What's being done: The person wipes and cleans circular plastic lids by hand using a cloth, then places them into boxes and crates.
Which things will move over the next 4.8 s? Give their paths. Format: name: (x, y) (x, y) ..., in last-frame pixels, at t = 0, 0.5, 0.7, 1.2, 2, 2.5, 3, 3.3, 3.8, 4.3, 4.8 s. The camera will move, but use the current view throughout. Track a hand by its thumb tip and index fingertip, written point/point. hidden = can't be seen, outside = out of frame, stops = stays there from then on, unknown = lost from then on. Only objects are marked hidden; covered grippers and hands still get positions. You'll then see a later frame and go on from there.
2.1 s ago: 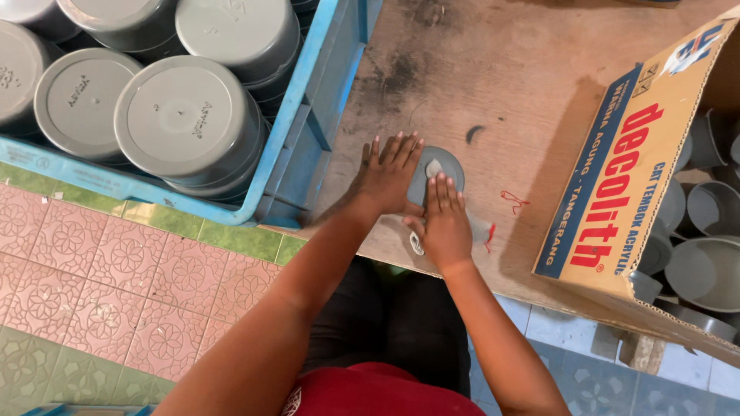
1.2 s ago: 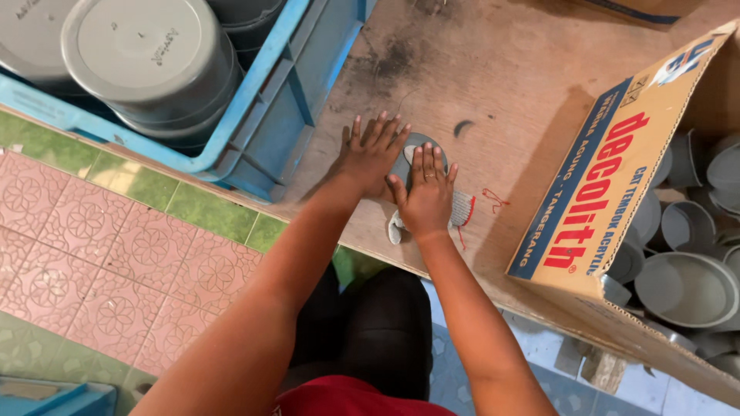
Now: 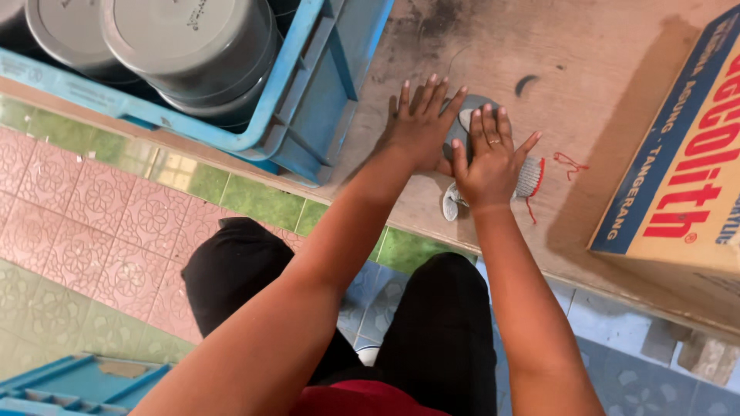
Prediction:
white knit glove with red cuff, used as a cloth: (499, 176) (500, 177) (498, 178) (500, 172) (503, 163) (501, 166) (507, 157) (497, 152) (494, 149) (501, 152) (495, 155)
left hand: (452, 170)/(463, 89) (448, 175)/(461, 89) (449, 175)/(461, 91) (452, 173)/(463, 88) (463, 178)/(463, 86) (461, 176)/(450, 79) (463, 177)/(432, 96) (460, 178)/(433, 98) (451, 172)/(436, 96) (459, 170)/(447, 90) (476, 177)/(449, 90)
right hand: (456, 141)/(472, 112) (460, 140)/(475, 112) (460, 140)/(476, 112) (464, 141)/(478, 110) (453, 139)/(468, 107) (451, 146)/(469, 119) (471, 127)/(496, 102) (449, 134)/(470, 109) (437, 145)/(450, 115) (477, 120)/(488, 95) (471, 142)/(463, 118)

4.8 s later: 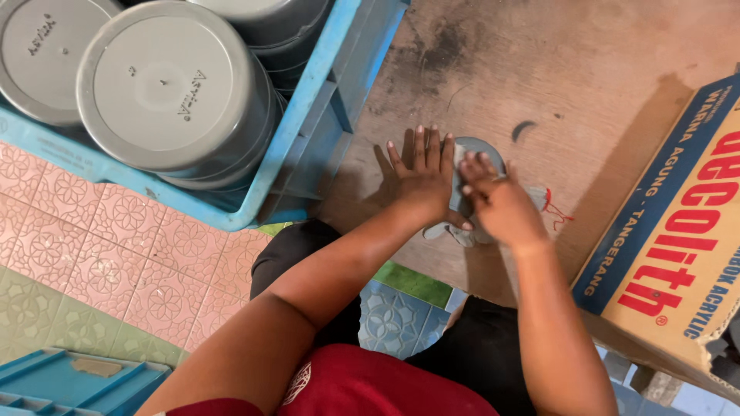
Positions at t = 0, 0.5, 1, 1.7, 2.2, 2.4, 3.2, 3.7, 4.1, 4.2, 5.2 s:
white knit glove with red cuff, used as a cloth: (488, 206) (490, 209) (492, 206) (493, 204) (480, 219) (493, 215) (485, 216) (488, 215) (487, 213) stops
left hand: (468, 229)/(447, 138) (447, 218)/(458, 128) (470, 219)/(430, 138) (458, 218)/(444, 137) (448, 198)/(451, 123) (466, 201)/(449, 123) (464, 208)/(450, 123) (455, 209)/(454, 121) (454, 208)/(457, 122) (452, 207)/(456, 122) (444, 200)/(460, 121)
right hand: (466, 190)/(459, 164) (467, 190)/(471, 160) (477, 178)/(480, 148) (467, 176)/(471, 144) (467, 219)/(460, 203) (481, 201)/(487, 170) (468, 193)/(492, 160) (447, 213)/(469, 174) (448, 205)/(472, 170) (449, 203)/(475, 168) (434, 208)/(466, 170)

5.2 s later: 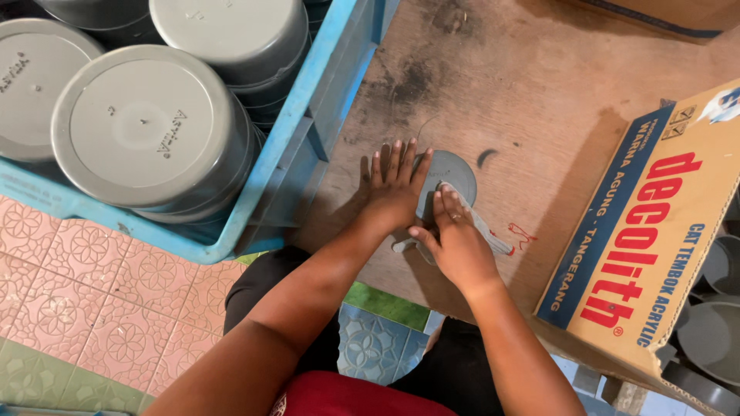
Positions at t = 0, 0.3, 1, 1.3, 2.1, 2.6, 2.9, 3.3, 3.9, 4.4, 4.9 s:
left hand: (417, 222)/(429, 149) (420, 226)/(429, 149) (425, 229)/(423, 150) (425, 223)/(425, 150) (433, 226)/(427, 147) (419, 219)/(405, 147) (427, 224)/(410, 151) (421, 212)/(415, 154) (425, 226)/(420, 152) (430, 239)/(411, 153) (426, 235)/(411, 153)
right hand: (408, 230)/(437, 193) (406, 228)/(438, 187) (415, 231)/(436, 193) (416, 219)/(438, 184) (433, 188)/(448, 161) (418, 195)/(423, 169) (432, 191)/(437, 166) (426, 197)/(429, 174) (423, 196)/(425, 172) (449, 184)/(453, 162) (439, 182)/(442, 161)

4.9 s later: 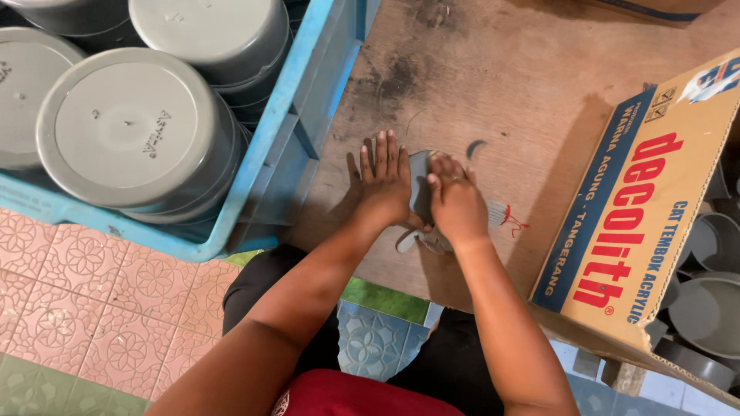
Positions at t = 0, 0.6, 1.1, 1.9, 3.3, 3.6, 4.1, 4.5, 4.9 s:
left hand: (420, 228)/(401, 148) (423, 221)/(406, 142) (416, 216)/(402, 141) (435, 218)/(406, 149) (429, 227)/(409, 150) (427, 221)/(412, 152) (422, 223)/(414, 145) (428, 223)/(411, 145) (439, 225)/(411, 144)
right hand: (430, 176)/(433, 155) (432, 182)/(436, 158) (422, 209)/(433, 182) (440, 186)/(449, 156) (423, 187)/(422, 167) (423, 190)/(424, 169) (431, 178)/(444, 154) (437, 179)/(439, 159) (450, 178)/(456, 158)

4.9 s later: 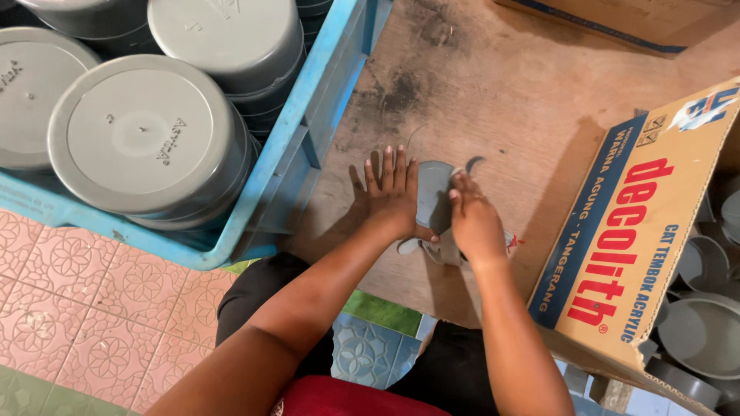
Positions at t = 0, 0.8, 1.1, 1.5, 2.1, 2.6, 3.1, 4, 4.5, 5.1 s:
left hand: (437, 239)/(412, 159) (421, 234)/(420, 165) (416, 231)/(417, 165) (432, 240)/(406, 166) (415, 233)/(414, 165) (435, 241)/(407, 163) (408, 230)/(418, 166) (418, 213)/(398, 171) (416, 241)/(406, 164) (422, 251)/(410, 168)
right hand: (450, 194)/(455, 175) (430, 201)/(433, 180) (420, 205)/(419, 183) (434, 194)/(432, 172) (418, 204)/(417, 183) (441, 193)/(450, 169) (412, 209)/(412, 188) (413, 209)/(411, 188) (436, 198)/(439, 175) (427, 205)/(427, 182)

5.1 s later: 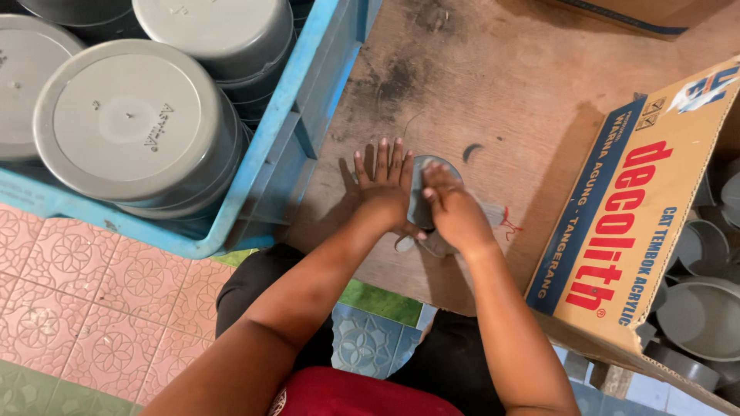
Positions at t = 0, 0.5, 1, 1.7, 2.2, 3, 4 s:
left hand: (422, 237)/(408, 154) (422, 233)/(400, 155) (408, 227)/(416, 151) (422, 230)/(396, 154) (417, 222)/(395, 155) (413, 223)/(396, 144) (407, 219)/(400, 139)

